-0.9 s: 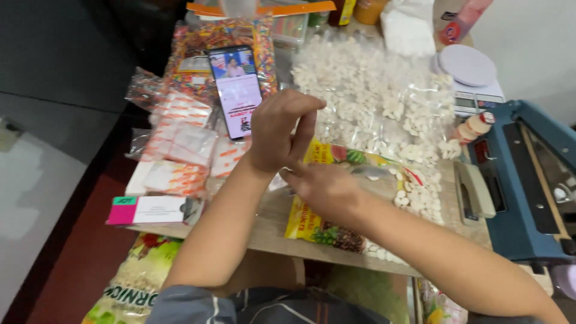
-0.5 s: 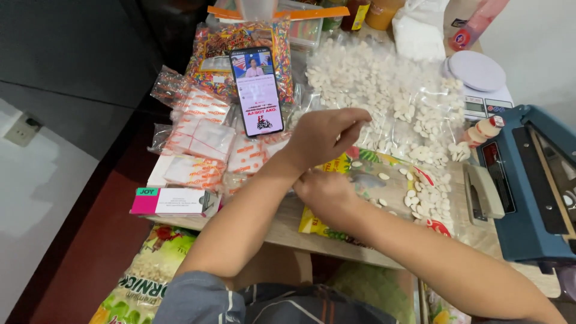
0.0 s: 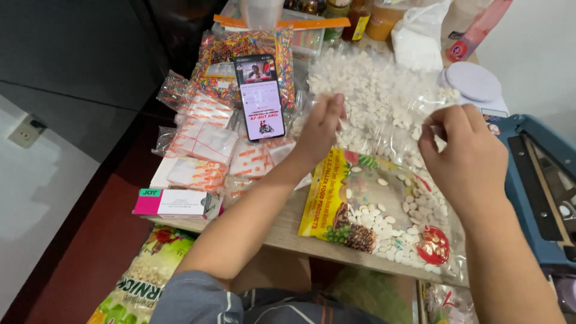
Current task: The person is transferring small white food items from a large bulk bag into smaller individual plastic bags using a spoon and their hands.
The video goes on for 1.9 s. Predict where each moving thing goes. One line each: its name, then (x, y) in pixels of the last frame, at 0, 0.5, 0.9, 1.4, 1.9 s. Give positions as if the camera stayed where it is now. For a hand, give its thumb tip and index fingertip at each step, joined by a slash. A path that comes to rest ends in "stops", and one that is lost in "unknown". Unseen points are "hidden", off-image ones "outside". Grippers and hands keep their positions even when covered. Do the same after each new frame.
small clear plastic bag: (403, 144) (379, 169) (371, 175) (378, 178) (379, 179)
left hand: (341, 99)/(349, 120) (385, 164)/(387, 169) (381, 163)/(380, 172) (389, 157)/(387, 156) (388, 160)/(381, 157)
right hand: (422, 137)/(423, 131) (391, 144)/(401, 142) (387, 150)/(407, 158) (393, 154)/(405, 159) (394, 157)/(403, 157)

